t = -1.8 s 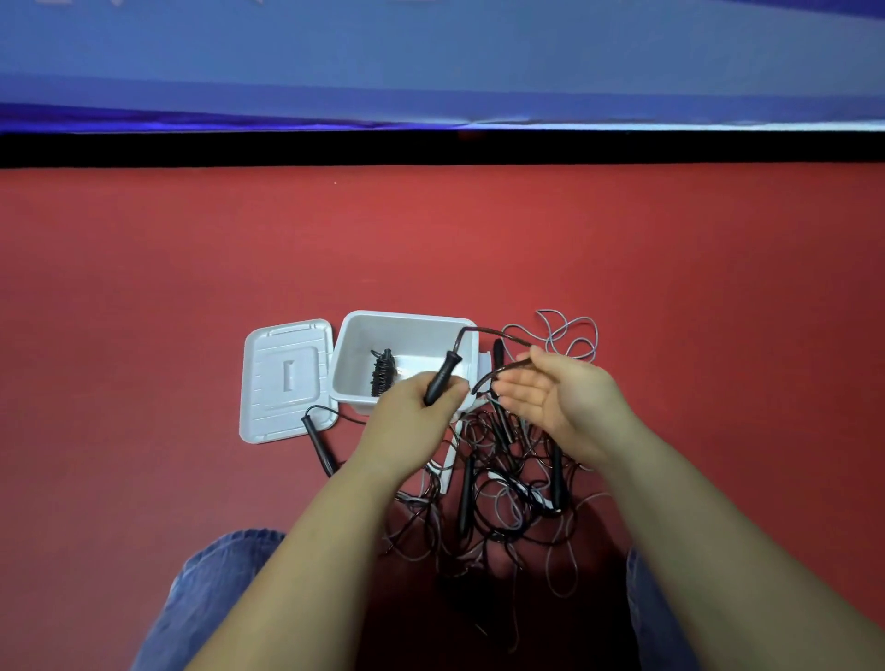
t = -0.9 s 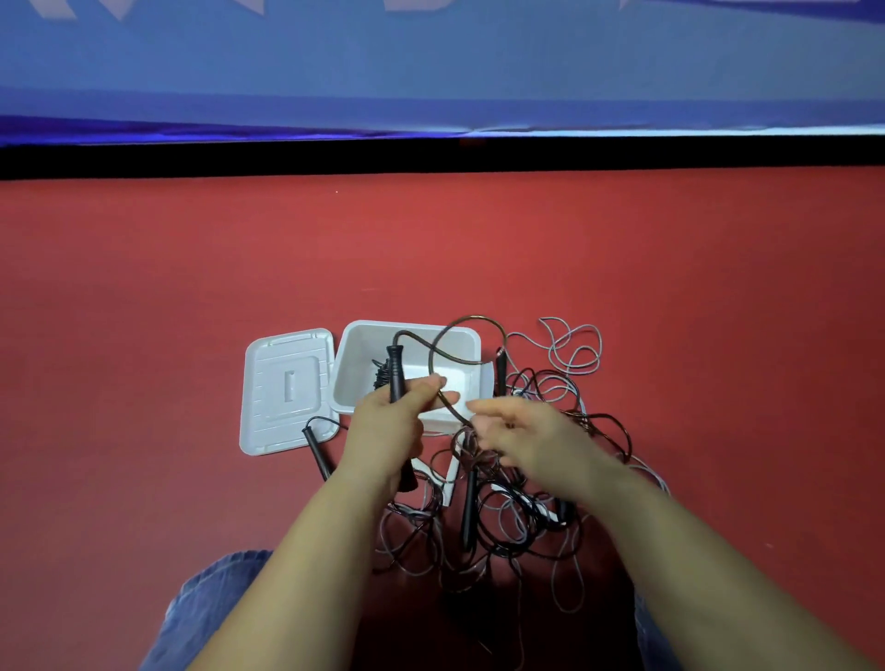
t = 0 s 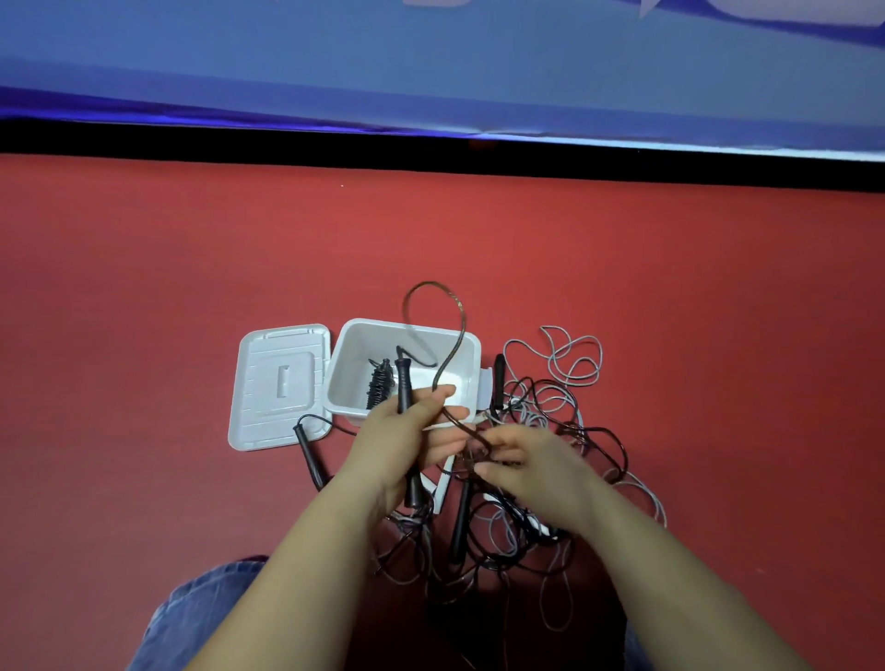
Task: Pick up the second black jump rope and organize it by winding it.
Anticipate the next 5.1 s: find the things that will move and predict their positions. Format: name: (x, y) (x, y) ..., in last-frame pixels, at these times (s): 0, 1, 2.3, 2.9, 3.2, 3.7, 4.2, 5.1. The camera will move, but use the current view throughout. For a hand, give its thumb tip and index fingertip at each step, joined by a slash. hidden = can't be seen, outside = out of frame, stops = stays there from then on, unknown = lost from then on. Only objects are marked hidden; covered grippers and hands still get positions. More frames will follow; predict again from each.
black jump rope with thick handles: (407, 396) (413, 427) (450, 410) (421, 398) (435, 416) (401, 421) (448, 407) (402, 427)
left hand: (444, 394)/(457, 392) (432, 368)/(445, 354) (458, 433)/(480, 402) (429, 422)/(453, 399) (473, 438)/(490, 414) (416, 367)/(422, 343) (472, 416)/(481, 413) (414, 355)/(421, 354)
right hand: (474, 465)/(462, 445) (466, 441)/(459, 439) (492, 391)/(481, 391) (535, 363)/(523, 361) (569, 357)/(558, 351) (484, 434)/(473, 430) (510, 367)/(495, 364) (469, 408)/(468, 409)

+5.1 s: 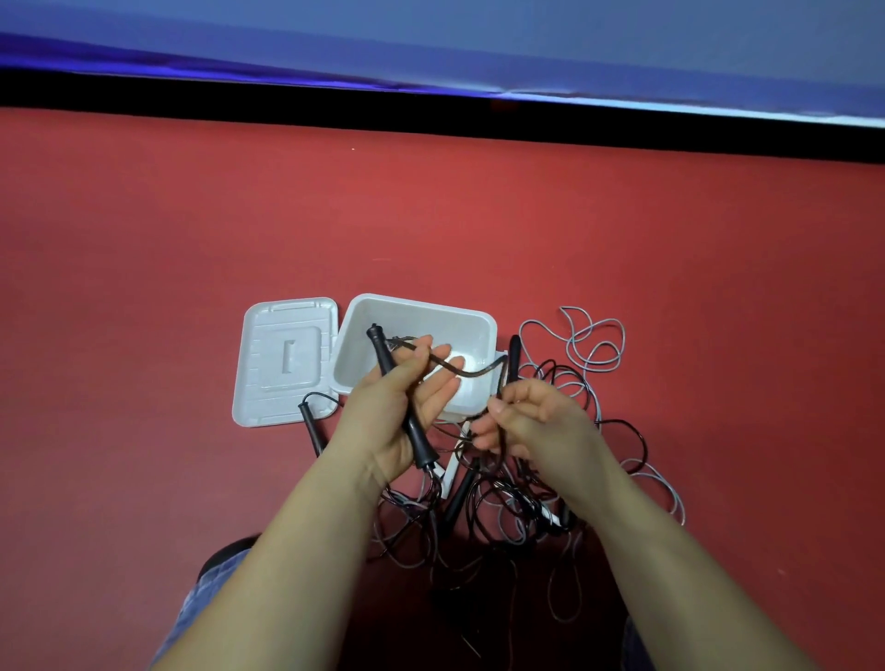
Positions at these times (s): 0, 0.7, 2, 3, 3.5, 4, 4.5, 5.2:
black jump rope with thick handles: (412, 422) (477, 428) (420, 388) (414, 447) (449, 396) (428, 389) (411, 429) (413, 439)
left hand: (427, 342)/(435, 342) (497, 466)/(514, 451) (458, 379)/(466, 368) (438, 379)/(450, 363) (489, 401)/(499, 390) (465, 387)/(472, 383) (443, 366)/(450, 360) (435, 368)/(454, 363)
right hand: (487, 404)/(487, 405) (551, 367)/(566, 362) (479, 426)/(469, 395) (498, 454)/(465, 419) (534, 369)/(519, 364) (495, 442)/(483, 403) (493, 403)/(484, 411) (476, 472)/(465, 459)

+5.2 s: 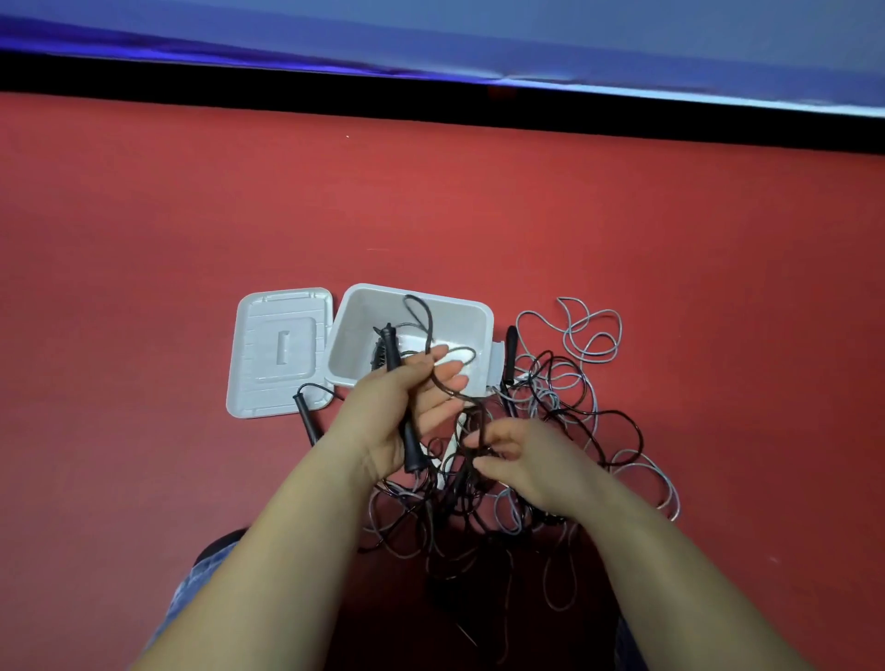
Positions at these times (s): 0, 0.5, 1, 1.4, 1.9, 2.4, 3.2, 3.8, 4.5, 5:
black jump rope with thick handles: (408, 429) (443, 400) (414, 436) (413, 420) (464, 413) (460, 452) (489, 393) (419, 346) hidden hidden
left hand: (431, 356)/(450, 351) (462, 440)/(488, 409) (442, 367)/(453, 360) (432, 351)/(452, 340) (503, 416)/(501, 431) (507, 438)/(509, 458) (497, 413)/(509, 432) (445, 361)/(478, 384) unknown
right hand: (472, 462)/(461, 449) (523, 368)/(510, 367) (459, 470)/(450, 431) (446, 433)/(443, 424) (513, 359)/(503, 398) (501, 362)/(502, 408) (565, 339)/(541, 372) (468, 432)/(476, 510) unknown

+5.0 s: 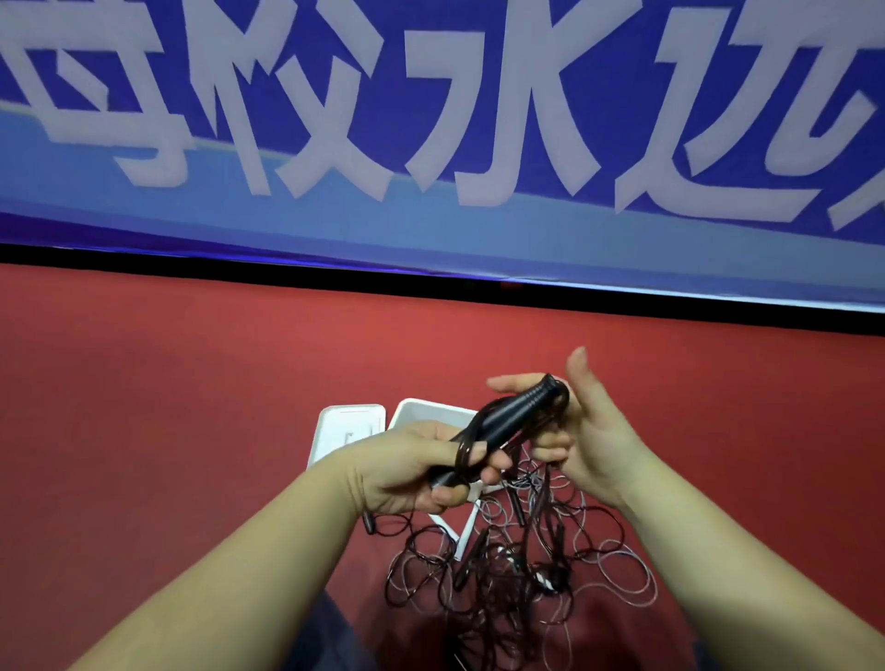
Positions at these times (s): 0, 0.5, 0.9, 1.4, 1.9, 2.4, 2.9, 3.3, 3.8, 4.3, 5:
black jump rope with thick handles: (495, 426) (514, 424) (513, 406) (502, 424) (481, 447) (509, 439) (484, 430) (481, 450) (508, 451) (483, 425) (494, 463)
left hand: (488, 459)/(508, 474) (514, 452)/(492, 433) (490, 389)/(494, 396) (465, 394)/(475, 408) (462, 413)/(460, 432) (488, 409)/(504, 429) (449, 400)/(461, 415) (458, 413)/(460, 428) (487, 413)/(494, 422) (448, 395)/(455, 408) (480, 420)/(487, 431)
right hand: (567, 347)/(486, 392) (535, 383)/(517, 403) (546, 376)/(521, 389) (464, 424)/(474, 464) (478, 428)/(476, 429) (488, 450)/(485, 456) (463, 445)/(449, 475) (488, 430)/(482, 418) (493, 439)/(492, 470) (469, 437)/(455, 466) (492, 441)/(525, 470)

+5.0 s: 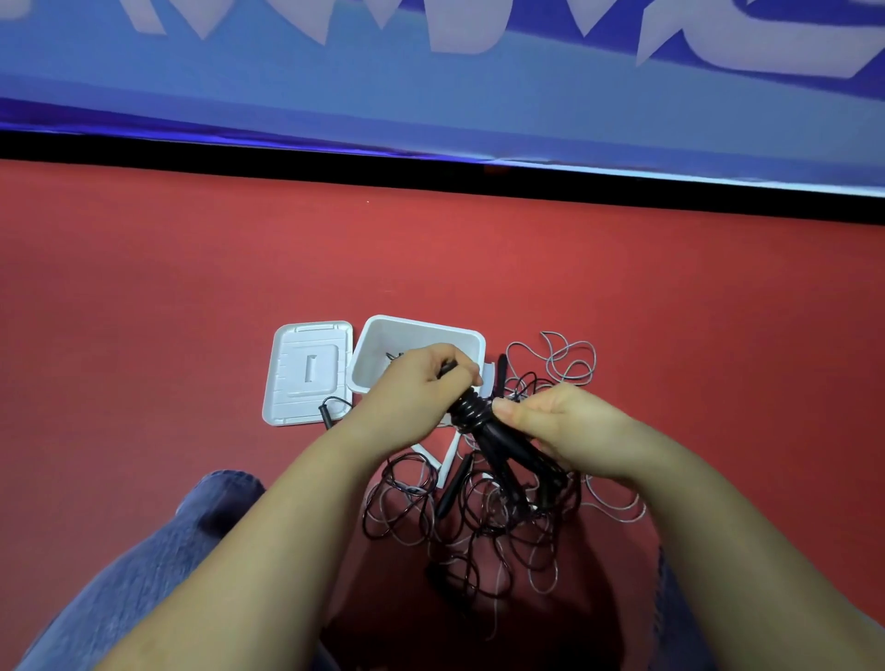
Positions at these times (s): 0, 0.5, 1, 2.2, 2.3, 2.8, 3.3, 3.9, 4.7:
black jump rope with thick handles: (489, 432) (489, 371) (466, 391) (475, 372) (478, 368) (487, 367) (480, 365) (422, 391) (482, 465)
left hand: (468, 367)/(479, 384) (447, 351)/(461, 360) (421, 333)/(425, 350) (427, 327)/(443, 337) (443, 323)/(451, 338) (496, 423)/(510, 413) (491, 421)/(485, 400) (417, 431)/(419, 419) (447, 504)/(464, 480)
right hand: (487, 401)/(535, 442) (481, 393)/(456, 413) (480, 398)/(487, 402) (483, 354)/(453, 378) (492, 352)/(456, 384) (492, 361)/(503, 396) (470, 365)/(482, 413) (468, 411)/(482, 421) (470, 428)/(514, 471)

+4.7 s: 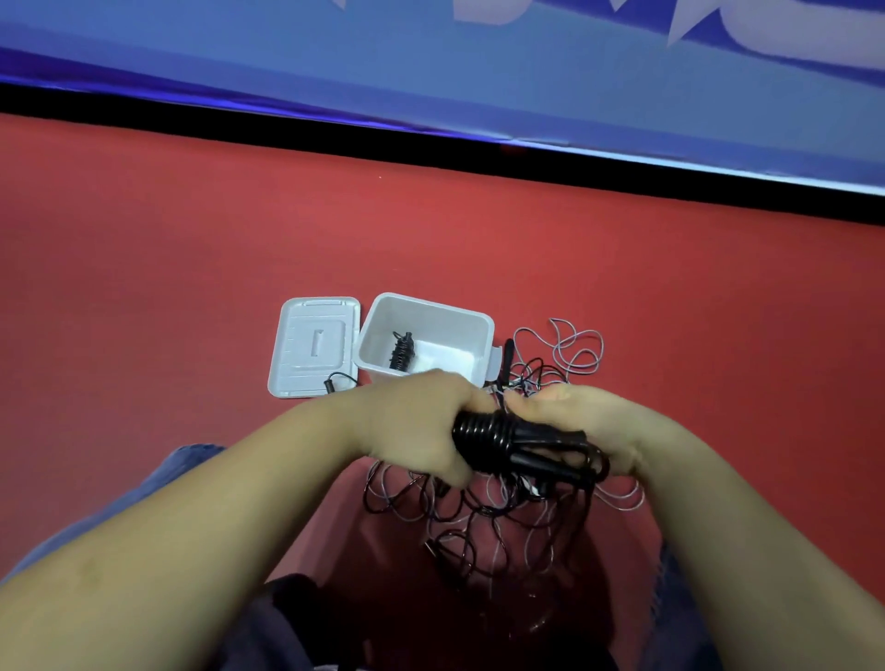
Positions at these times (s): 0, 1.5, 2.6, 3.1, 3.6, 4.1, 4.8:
black jump rope with thick handles: (496, 443) (498, 423) (483, 339) (445, 326) (502, 407) (500, 352) (490, 383)
left hand: (458, 479)/(478, 456) (460, 450)/(470, 430) (488, 380)/(477, 358) (434, 364)/(432, 342) (462, 426)/(468, 409) (477, 395)/(473, 375) (445, 412)/(456, 395)
right hand: (487, 405)/(528, 450) (498, 381)/(535, 433) (497, 329)/(501, 377) (502, 363)/(507, 377) (519, 363)/(559, 401) (526, 357)/(520, 364) (512, 371)/(524, 378)

